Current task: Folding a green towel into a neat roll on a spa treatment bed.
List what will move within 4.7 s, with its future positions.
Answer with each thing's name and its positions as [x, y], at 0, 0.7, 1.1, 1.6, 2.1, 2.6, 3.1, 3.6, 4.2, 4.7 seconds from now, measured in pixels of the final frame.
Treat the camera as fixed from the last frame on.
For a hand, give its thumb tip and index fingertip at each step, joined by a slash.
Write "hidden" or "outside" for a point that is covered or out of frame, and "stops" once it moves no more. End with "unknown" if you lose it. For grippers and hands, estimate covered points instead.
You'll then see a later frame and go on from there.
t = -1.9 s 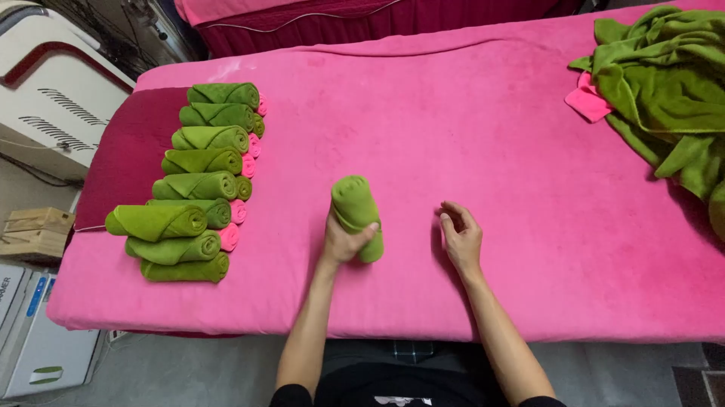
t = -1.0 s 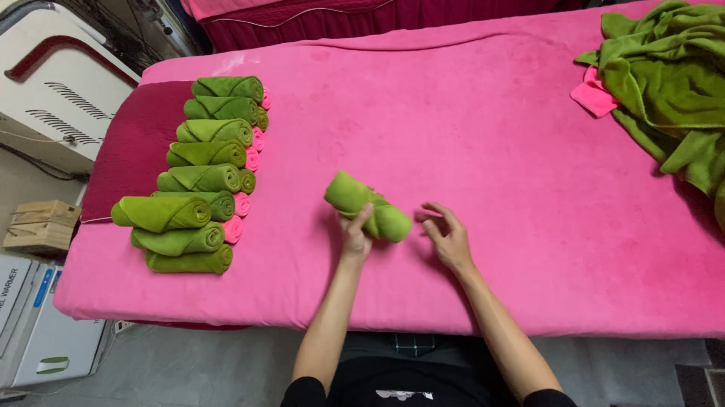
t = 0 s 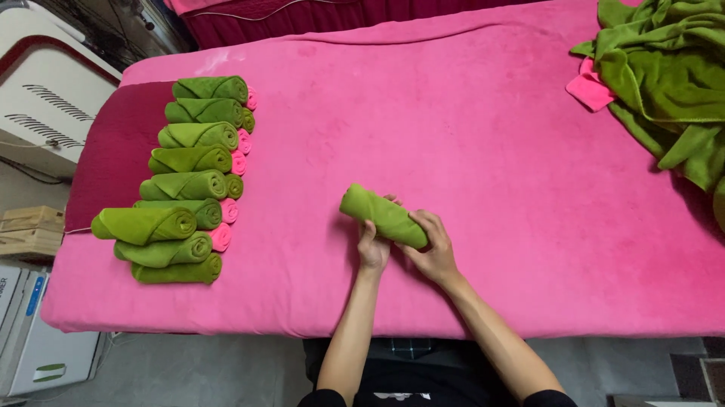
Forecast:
rolled green towel: [385, 217] [387, 214] [408, 210] [403, 218] [272, 178] [161, 136] [158, 181] [163, 189] [156, 184] [156, 184]
left hand: [366, 218]/[371, 193] [393, 232]/[363, 193] [413, 231]/[395, 187] [416, 239]/[395, 193] [226, 187]/[245, 164] [174, 169]/[158, 117] [162, 195]/[180, 161] [162, 197]/[183, 168] [353, 205]/[356, 176] [409, 206]/[407, 191]
right hand: [399, 242]/[409, 211] [396, 248]/[396, 212] [412, 233]/[401, 223] [413, 232]/[407, 216] [413, 236]/[402, 221] [408, 242]/[398, 226] [409, 240]/[399, 224] [409, 239]/[400, 223] [408, 238]/[400, 222] [418, 230]/[412, 217]

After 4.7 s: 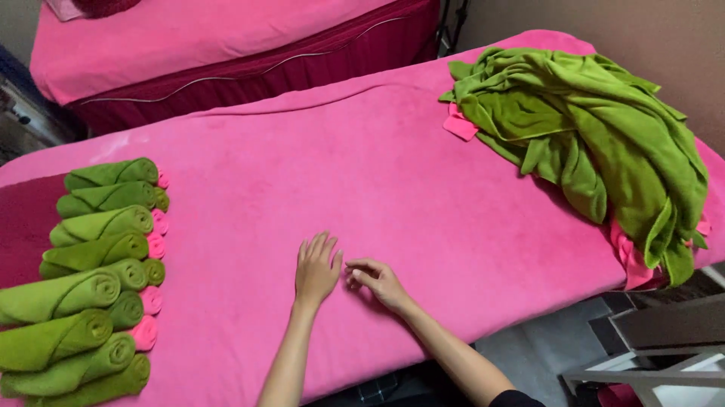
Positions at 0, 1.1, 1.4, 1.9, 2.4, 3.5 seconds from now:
green towel: hidden [590, 93] [404, 192] [393, 216] [369, 231] [366, 235]
left hand: [341, 252]/[336, 239] [335, 249]/[336, 234] [335, 267]/[320, 234] [334, 284]/[330, 280] [272, 293]/[275, 291] [311, 319]/[305, 327]
right hand: [353, 272]/[346, 262] [617, 140]/[617, 125] [356, 258]/[346, 250] [336, 303]/[332, 284] [366, 276]/[373, 278] [368, 298]/[356, 287]

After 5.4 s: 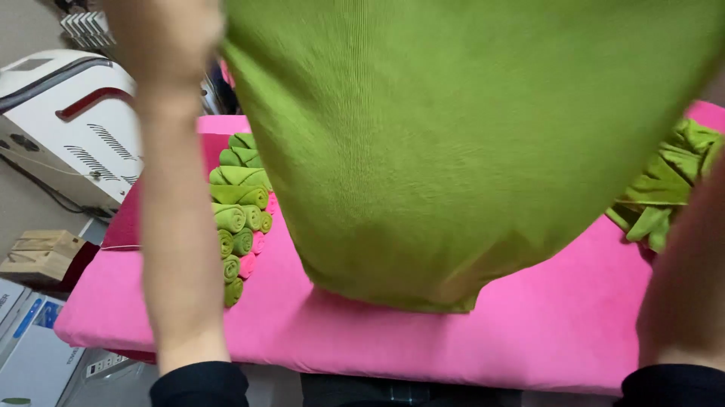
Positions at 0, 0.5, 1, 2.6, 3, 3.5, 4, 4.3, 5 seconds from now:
green towel: [436, 136] [405, 269] [406, 62] [411, 302] [407, 276] [403, 268] [405, 255] stops
left hand: [245, 13]/[269, 12] [331, 175]/[335, 169] [291, 127]/[304, 119] [285, 388]/[289, 390] [314, 284]/[319, 285] [330, 216]/[331, 216] [342, 183]/[344, 187] [354, 193]/[346, 192] [347, 185]/[344, 184]

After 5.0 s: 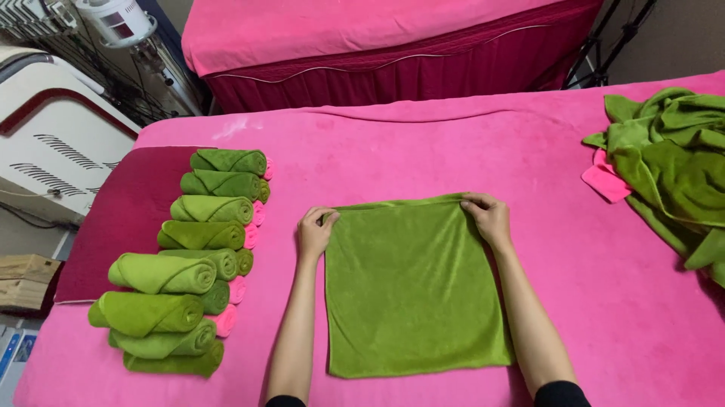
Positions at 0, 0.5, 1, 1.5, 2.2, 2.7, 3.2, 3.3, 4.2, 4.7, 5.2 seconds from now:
green towel: [412, 286] [412, 303] outside outside [428, 309] [429, 297] stops
left hand: [338, 214]/[335, 212] [326, 218]/[325, 213] [283, 345]/[282, 361] [298, 313]/[297, 315] [346, 217]/[348, 215] [413, 243]/[417, 228] [398, 242]/[383, 223] [390, 239]/[375, 221] [424, 247]/[416, 225] [421, 278]/[415, 256] [422, 298]/[418, 274]
right hand: [460, 202]/[462, 194] [493, 218]/[501, 207] outside [693, 318]/[722, 329] [492, 218]/[497, 210] [435, 237]/[433, 227] [457, 239]/[463, 224] [467, 235]/[476, 220] [428, 243]/[429, 225] [426, 275]/[430, 255] [426, 294]/[428, 273]

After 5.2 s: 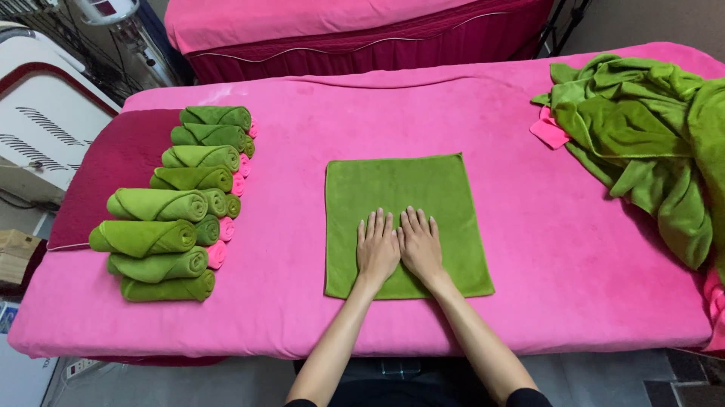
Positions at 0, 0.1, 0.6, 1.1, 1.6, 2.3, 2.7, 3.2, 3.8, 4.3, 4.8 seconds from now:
left hand: [395, 234]/[392, 215] [396, 231]/[393, 214] [397, 180]/[396, 165] [399, 173]/[397, 160] [395, 191]/[391, 176] [389, 212]/[384, 196] [388, 210]/[385, 194] [389, 183]/[389, 168] [359, 174]/[347, 162] [395, 189]/[387, 176] [380, 216]/[375, 203]
right hand: [399, 230]/[401, 214] [398, 227]/[400, 211] [399, 179]/[401, 166] [401, 172]/[403, 159] [397, 191]/[400, 176] [392, 212]/[395, 196] [390, 210]/[393, 196] [391, 181]/[393, 169] [424, 172]/[436, 160] [401, 188]/[412, 175] [403, 215]/[411, 199]

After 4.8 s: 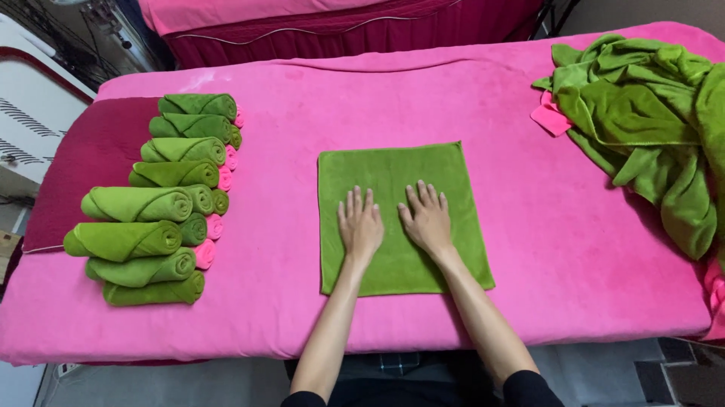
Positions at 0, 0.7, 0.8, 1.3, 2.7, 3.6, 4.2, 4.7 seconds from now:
left hand: [376, 205]/[371, 191] [354, 215]/[341, 200] [356, 214]/[342, 199] [400, 256]/[392, 232] [500, 325]/[522, 293] [471, 288]/[474, 256] [380, 254]/[367, 233] [375, 285]/[358, 259]
right hand: [401, 204]/[409, 187] [440, 208]/[449, 193] [441, 208]/[449, 194] [435, 233]/[435, 219] [343, 326]/[331, 266] [325, 288]/[316, 249] [438, 249]/[454, 227] [458, 284]/[481, 260]

